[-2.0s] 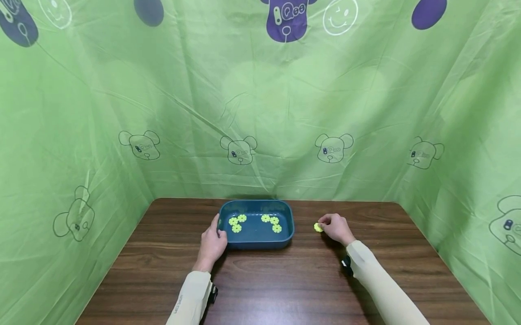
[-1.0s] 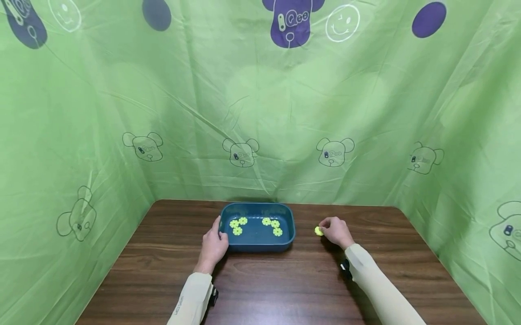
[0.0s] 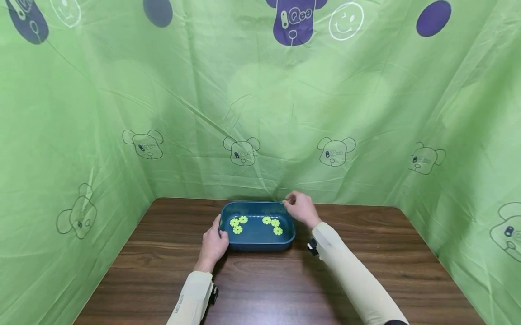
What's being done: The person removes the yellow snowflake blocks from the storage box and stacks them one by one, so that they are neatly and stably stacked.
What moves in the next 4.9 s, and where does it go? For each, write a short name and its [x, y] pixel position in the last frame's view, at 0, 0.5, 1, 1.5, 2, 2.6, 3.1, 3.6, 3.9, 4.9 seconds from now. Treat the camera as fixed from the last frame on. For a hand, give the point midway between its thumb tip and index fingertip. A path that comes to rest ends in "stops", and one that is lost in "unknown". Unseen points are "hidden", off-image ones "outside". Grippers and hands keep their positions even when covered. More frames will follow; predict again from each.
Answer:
yellow snowflake block: [267, 220] [267, 220] [267, 220] [265, 220] [264, 220] [263, 221] [275, 211] [302, 203] [316, 213] [319, 228]
right hand: [284, 202] [264, 217] [267, 223] [267, 224] [266, 224] [264, 223] [274, 211] [303, 202] [318, 212] [321, 227]

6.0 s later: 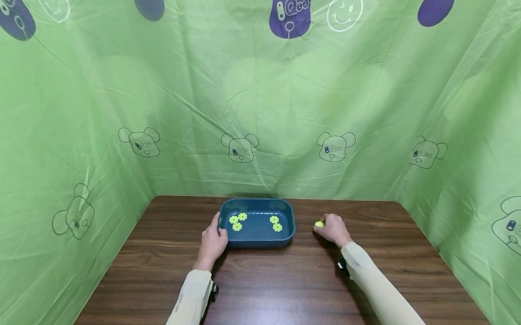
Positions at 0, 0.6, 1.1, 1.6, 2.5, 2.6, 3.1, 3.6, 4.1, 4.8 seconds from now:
yellow snowflake block: [274, 219] [274, 219] [274, 219] [274, 219] [272, 219] [272, 219] [269, 220] [267, 222] [262, 223] [278, 206]
right hand: [319, 228] [318, 228] [313, 212] [282, 200] [271, 223] [272, 223] [273, 223] [268, 224] [262, 224] [279, 207]

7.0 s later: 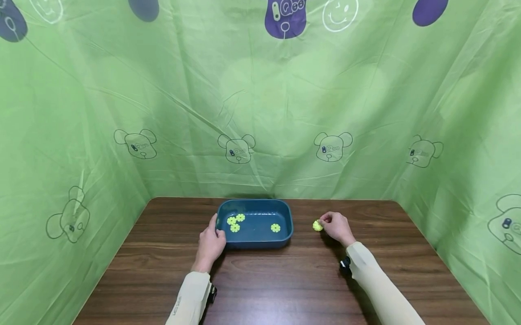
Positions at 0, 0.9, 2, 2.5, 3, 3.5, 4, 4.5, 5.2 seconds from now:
yellow snowflake block: [275, 227] [275, 227] [275, 227] [275, 227] [273, 228] [270, 229] [268, 229] [266, 230] [263, 227]
right hand: [321, 223] [317, 226] [309, 213] [279, 205] [266, 222] [273, 228] [271, 230] [269, 232] [262, 228]

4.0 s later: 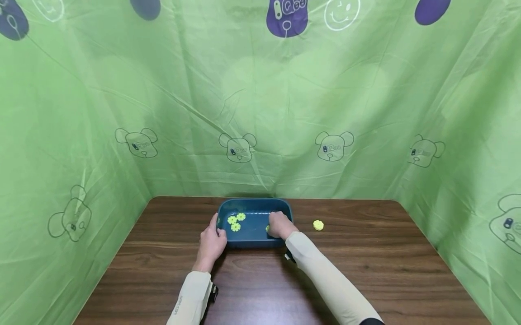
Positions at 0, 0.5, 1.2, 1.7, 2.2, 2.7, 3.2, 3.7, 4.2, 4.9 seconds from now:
yellow snowflake block: [269, 228] [267, 230] [263, 226] [284, 198] [314, 207] [318, 221] stops
right hand: [271, 230] [270, 231] [263, 227] [283, 198] [312, 204] [319, 219] stops

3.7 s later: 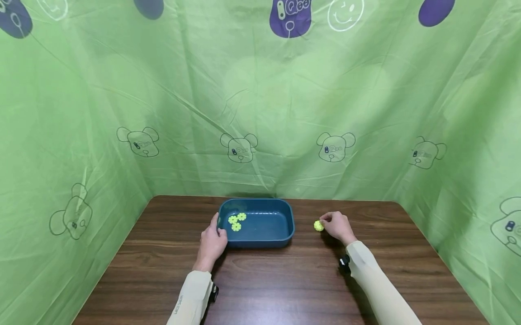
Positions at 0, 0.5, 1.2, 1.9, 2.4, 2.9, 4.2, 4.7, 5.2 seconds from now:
yellow snowflake block: [236, 227] [236, 227] [236, 227] [236, 227] [236, 227] [236, 227] [237, 227] [238, 226] [248, 215]
right hand: [321, 223] [320, 224] [320, 224] [299, 201] [254, 202] [237, 220] [240, 231] [239, 230] [248, 215]

